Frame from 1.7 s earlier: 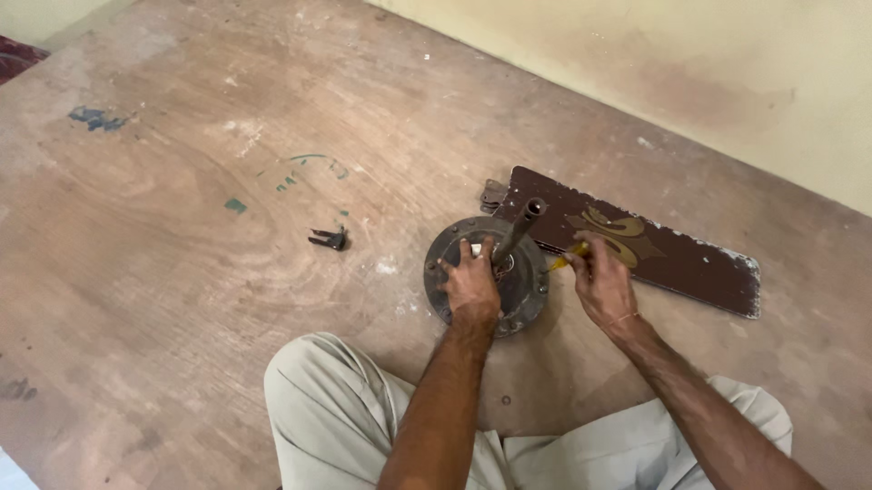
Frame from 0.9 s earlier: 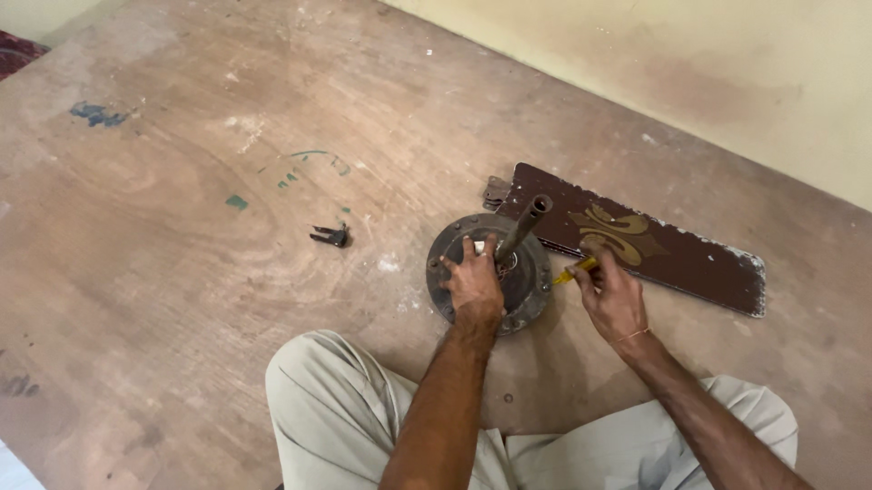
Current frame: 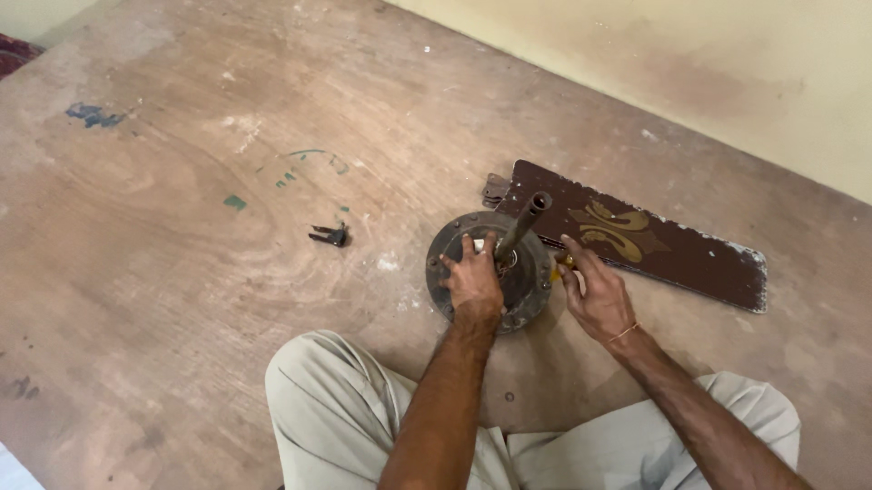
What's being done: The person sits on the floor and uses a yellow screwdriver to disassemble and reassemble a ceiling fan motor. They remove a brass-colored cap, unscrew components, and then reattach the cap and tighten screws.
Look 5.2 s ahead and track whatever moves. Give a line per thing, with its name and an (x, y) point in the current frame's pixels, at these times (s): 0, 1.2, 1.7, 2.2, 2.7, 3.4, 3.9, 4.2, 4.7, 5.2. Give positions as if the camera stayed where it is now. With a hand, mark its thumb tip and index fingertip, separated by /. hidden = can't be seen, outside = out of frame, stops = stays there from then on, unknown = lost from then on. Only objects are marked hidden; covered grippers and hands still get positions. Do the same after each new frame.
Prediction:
left hand: (495, 301)/(491, 231) (495, 302)/(491, 232) (489, 292)/(493, 231) (496, 300)/(491, 234) (490, 287)/(494, 228) (493, 299)/(495, 232) (490, 288)/(495, 230) (497, 304)/(495, 234) (493, 295)/(495, 232) (488, 283)/(493, 230)
right hand: (559, 269)/(564, 237) (562, 277)/(561, 244) (569, 274)/(568, 239) (563, 275)/(559, 241) (564, 270)/(563, 243) (563, 270)/(567, 241) (565, 278)/(568, 244) (562, 274)/(566, 255) stops

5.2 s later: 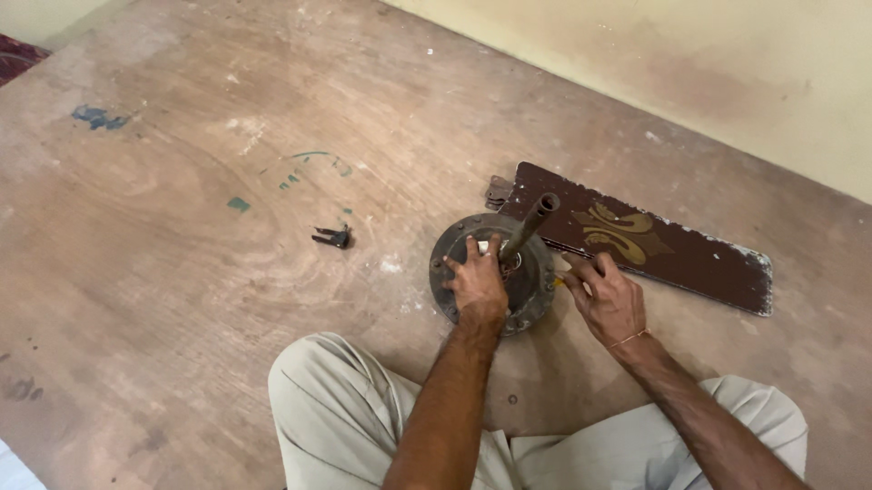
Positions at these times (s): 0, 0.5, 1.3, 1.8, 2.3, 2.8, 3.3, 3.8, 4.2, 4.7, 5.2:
yellow screwdriver: (560, 279) (562, 279) (560, 278) (558, 276) (558, 275) (561, 274) (561, 275) (576, 240) (541, 235) (535, 223) (540, 233)
left hand: (490, 284)/(495, 232) (496, 303)/(496, 236) (496, 305)/(494, 235) (492, 299)/(495, 236) (492, 294)/(497, 234) (491, 282)/(497, 232) (491, 289)/(497, 233) (489, 284)/(496, 233) (493, 298)/(497, 229) (507, 255)/(495, 229) (497, 261)/(496, 235)
right hand: (564, 277)/(567, 255) (567, 277)/(570, 251) (568, 273)/(566, 257) (572, 274)/(568, 249) (565, 269)/(565, 247) (567, 272)/(568, 248) (565, 273)/(567, 253) (566, 223)/(563, 210) (512, 239)/(511, 219) (503, 228)/(524, 209) (505, 244)/(520, 216)

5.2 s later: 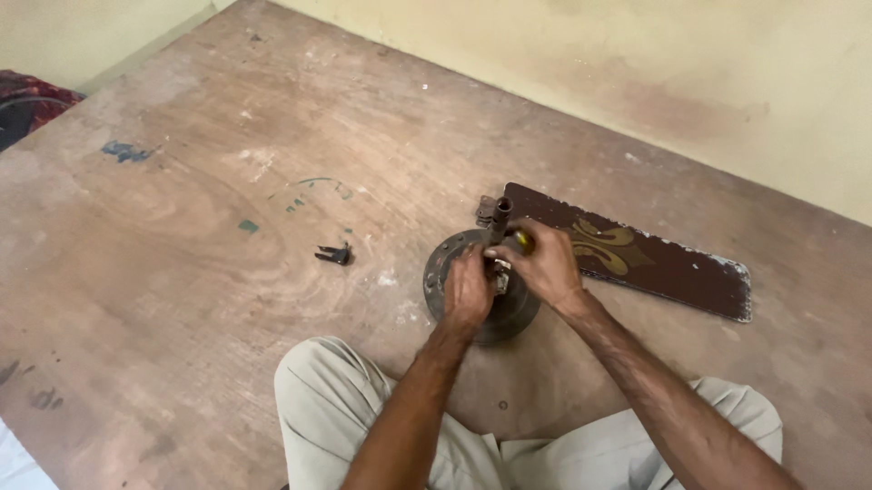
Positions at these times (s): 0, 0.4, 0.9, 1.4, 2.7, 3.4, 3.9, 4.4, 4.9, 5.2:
yellow screwdriver: (523, 241) (551, 289) (551, 310) (541, 351) (519, 268) (474, 209) (462, 200) (481, 223) (496, 253) (484, 262)
ceiling fan motor with shaft: (482, 286) (481, 282) (482, 282) (481, 282) (463, 270) (445, 236) (428, 224) (431, 222) (430, 222) (428, 215)
brass-colored cap: hidden hidden hidden hidden hidden (462, 257) (446, 239) (446, 241) (446, 233) (446, 233)
left hand: (487, 270)/(486, 246) (490, 269)/(479, 244) (495, 285)/(477, 250) (508, 301)/(468, 255) (431, 221)/(423, 225) (441, 210)/(430, 196) (424, 204)/(422, 175) (454, 254)/(436, 192) (457, 257)/(440, 188) (457, 252)/(434, 183)
right hand: (491, 252)/(505, 226) (538, 289)/(538, 278) (531, 290)/(544, 285) (524, 291)/(520, 313) (481, 254)/(525, 240) (444, 197)/(473, 188) (434, 174)/(453, 175) (448, 194)/(461, 183) (528, 230)/(509, 238) (512, 259)/(499, 263)

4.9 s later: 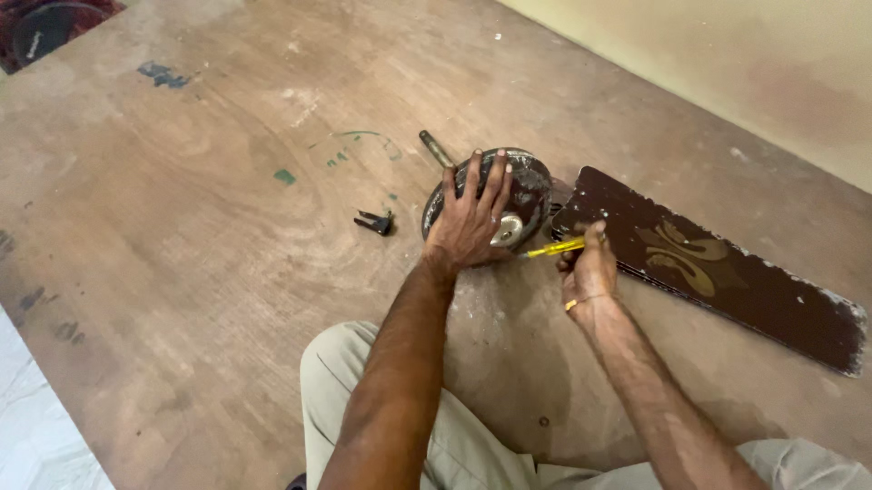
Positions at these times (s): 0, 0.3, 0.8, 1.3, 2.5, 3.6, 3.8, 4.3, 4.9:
yellow screwdriver: (556, 248) (540, 257) (525, 265) (515, 267) (513, 251) (520, 252) stops
left hand: (512, 250)/(505, 167) (513, 245)/(499, 161) (518, 239)/(499, 159) (518, 243)/(500, 159) (510, 229)/(498, 161) (509, 231)/(503, 162) (504, 220)/(503, 162) (515, 241)/(505, 163) (521, 233)/(509, 161)
right hand: (600, 227)/(575, 232) (574, 259)/(558, 260) (527, 265)/(536, 271) (510, 270)/(521, 269) (517, 260)/(510, 256) (522, 266)/(519, 254) (523, 264)/(514, 254) (519, 267)/(525, 254) (511, 264)/(516, 256)

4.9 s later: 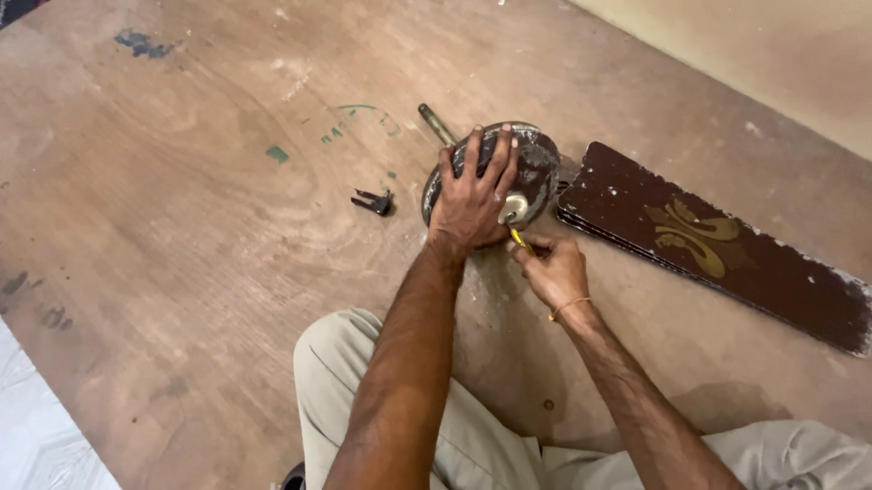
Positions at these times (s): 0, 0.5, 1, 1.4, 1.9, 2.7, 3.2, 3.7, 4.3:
yellow screwdriver: (522, 242) (524, 240) (525, 234) (528, 241) (528, 238) (527, 238) (528, 237) (550, 306) (557, 313)
left hand: (525, 216)/(514, 139) (517, 220)/(512, 140) (518, 210)/(512, 143) (516, 207)/(514, 141) (519, 215)/(512, 141) (516, 210)/(515, 145) (516, 198)/(516, 141) (507, 220)/(522, 139) (517, 219)/(522, 140)
right hand: (514, 248)/(520, 239) (514, 244)/(519, 240) (533, 233)/(525, 240) (529, 255)/(528, 228) (525, 248)/(526, 226) (518, 244)/(539, 255) (538, 251)/(532, 221) (541, 298)/(551, 277) (531, 222)/(531, 223)

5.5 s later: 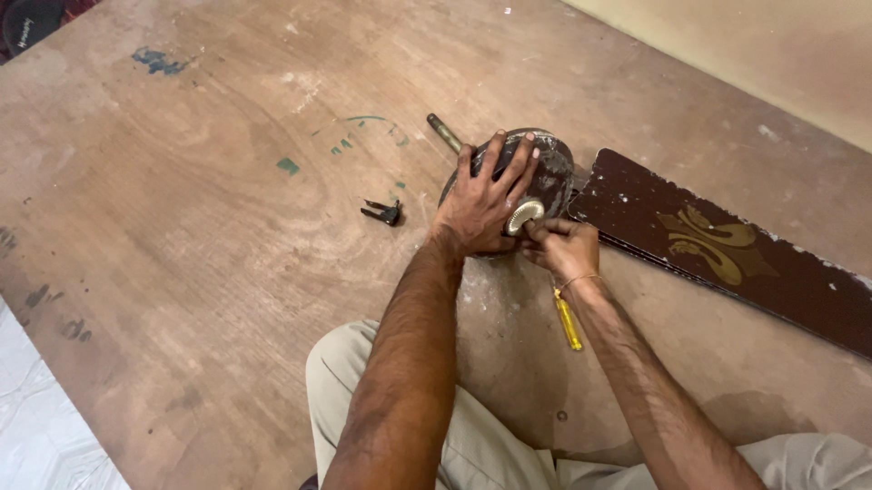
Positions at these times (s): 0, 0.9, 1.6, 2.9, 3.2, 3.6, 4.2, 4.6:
left hand: (523, 233)/(531, 153) (519, 230)/(532, 152) (515, 230)/(529, 154) (517, 230)/(525, 150) (516, 236)/(524, 151) (516, 215)/(529, 149) (512, 229)/(521, 155) (518, 213)/(532, 147)
right hand: (531, 225)/(527, 225) (534, 226)/(535, 214) (533, 227)/(537, 214) (579, 274)/(573, 263) (583, 296)/(583, 288) (581, 300)/(580, 288) (518, 211)/(540, 209) (521, 216)/(540, 210)

